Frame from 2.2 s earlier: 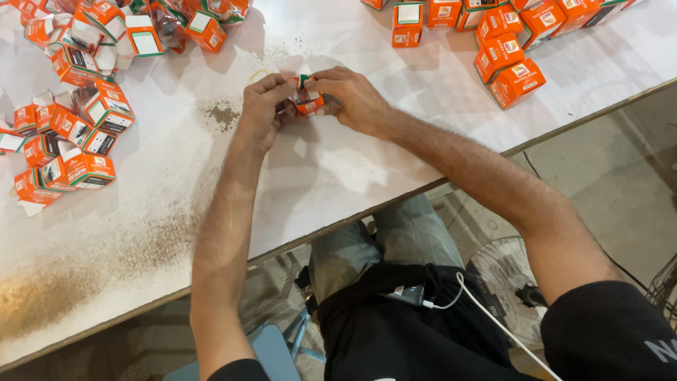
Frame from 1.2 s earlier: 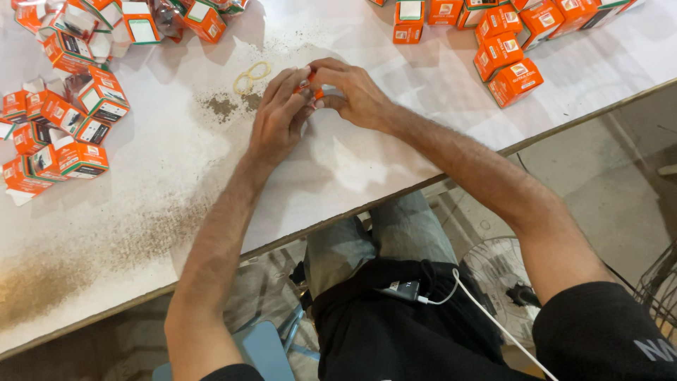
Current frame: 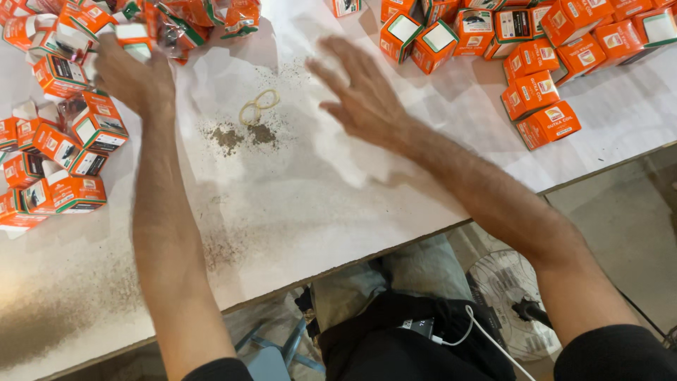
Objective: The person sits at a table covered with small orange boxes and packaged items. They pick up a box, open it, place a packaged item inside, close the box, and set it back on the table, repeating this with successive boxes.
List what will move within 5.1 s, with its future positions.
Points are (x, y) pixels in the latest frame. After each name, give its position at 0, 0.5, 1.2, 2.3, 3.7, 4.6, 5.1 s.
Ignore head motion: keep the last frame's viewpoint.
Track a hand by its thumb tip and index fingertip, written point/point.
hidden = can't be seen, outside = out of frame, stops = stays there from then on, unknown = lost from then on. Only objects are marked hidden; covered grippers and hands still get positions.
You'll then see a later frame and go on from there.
small orange box: hidden (330, 70) (346, 112) (333, 113) (313, 116) (336, 118) (365, 28)
orange plastic-wrapped item: (241, 16) (253, 13) (305, 102) (322, 108) (313, 118) hidden hidden
left hand: (162, 46)/(120, 35) (264, 40)/outside (320, 110)/(300, 98) (342, 112)/(313, 95) (293, 108)/(306, 106) (328, 127)/(323, 121) (295, 69)/(289, 49)
right hand: (327, 106)/(317, 59) (325, 97)/(340, 41) (329, 132)/(331, 93) (326, 128)/(322, 93) (331, 140)/(316, 102) (326, 135)/(339, 98) (354, 52)/(353, 12)

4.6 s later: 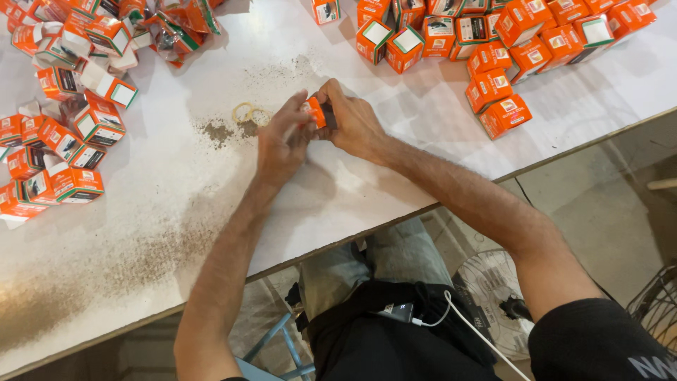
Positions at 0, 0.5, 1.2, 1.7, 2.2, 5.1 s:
small orange box: (316, 112) (342, 34) outside outside outside hidden
small orange box: hidden hidden outside (313, 48) (316, 70) hidden
left hand: (314, 126)/(309, 120) (283, 72)/(277, 54) outside outside outside (374, 324)/(384, 279)
right hand: (312, 134)/(324, 98) (338, 59)/(335, 22) (321, 60)/(323, 14) (319, 77)/(328, 34) (317, 97)/(317, 47) unknown

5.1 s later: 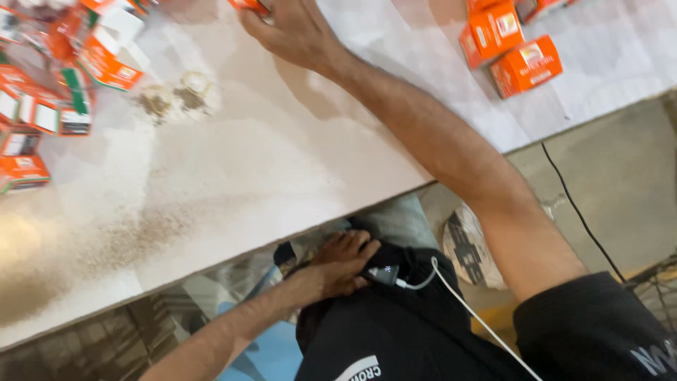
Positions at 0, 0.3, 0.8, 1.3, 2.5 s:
small orange box: hidden outside outside outside (300, 38)
left hand: (367, 285)/(378, 242) (373, 282)/(385, 239) (376, 274)/(389, 228) outside (273, 57)/(260, 26)

